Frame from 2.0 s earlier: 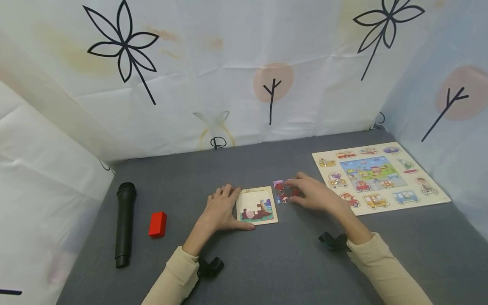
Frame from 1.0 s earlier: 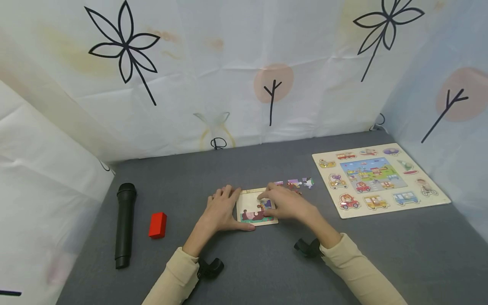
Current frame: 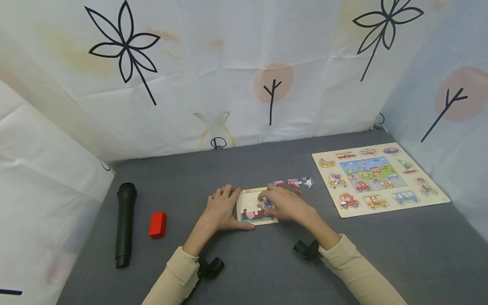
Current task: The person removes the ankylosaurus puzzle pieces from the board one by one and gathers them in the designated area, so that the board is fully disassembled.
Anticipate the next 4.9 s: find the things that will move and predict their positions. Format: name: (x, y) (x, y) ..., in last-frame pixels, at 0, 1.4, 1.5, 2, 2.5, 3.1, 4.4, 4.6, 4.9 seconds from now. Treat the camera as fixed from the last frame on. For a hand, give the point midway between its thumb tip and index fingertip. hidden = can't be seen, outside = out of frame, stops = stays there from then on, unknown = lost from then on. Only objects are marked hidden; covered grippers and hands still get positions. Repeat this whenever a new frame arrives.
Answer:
blue and purple jigsaw piece: (268, 203) (289, 195) (294, 194) (310, 190) (312, 192) hidden (312, 194) stops
right hand: (261, 209) (284, 199) (288, 198) (305, 194) (307, 197) (299, 195) (242, 214) (243, 221) (243, 225)

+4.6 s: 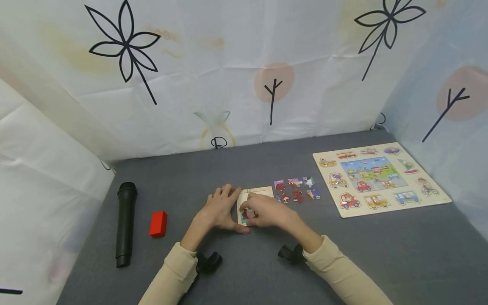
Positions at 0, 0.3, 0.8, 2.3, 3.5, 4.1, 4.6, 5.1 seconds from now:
green corner jigsaw piece with dinosaur tail: (246, 215) (246, 217) (246, 216) (272, 209) (286, 211) hidden hidden hidden
right hand: (243, 221) (244, 224) (244, 223) (272, 213) (282, 216) (265, 215) (254, 222) (254, 222)

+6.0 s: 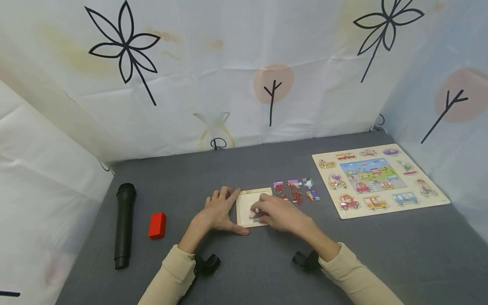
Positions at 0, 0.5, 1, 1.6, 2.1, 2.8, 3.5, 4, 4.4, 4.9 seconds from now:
maroon and green edge jigsaw piece: (258, 213) (279, 206) (301, 208) stops
teal corner jigsaw piece: (268, 215) (268, 215) (268, 215) (268, 215) (268, 215) (267, 215) (268, 216) (267, 216) (280, 209) (312, 208)
right hand: (255, 218) (276, 209) (295, 210) (296, 213) (288, 209) (264, 220) (264, 222) (264, 219) (276, 209) (307, 208)

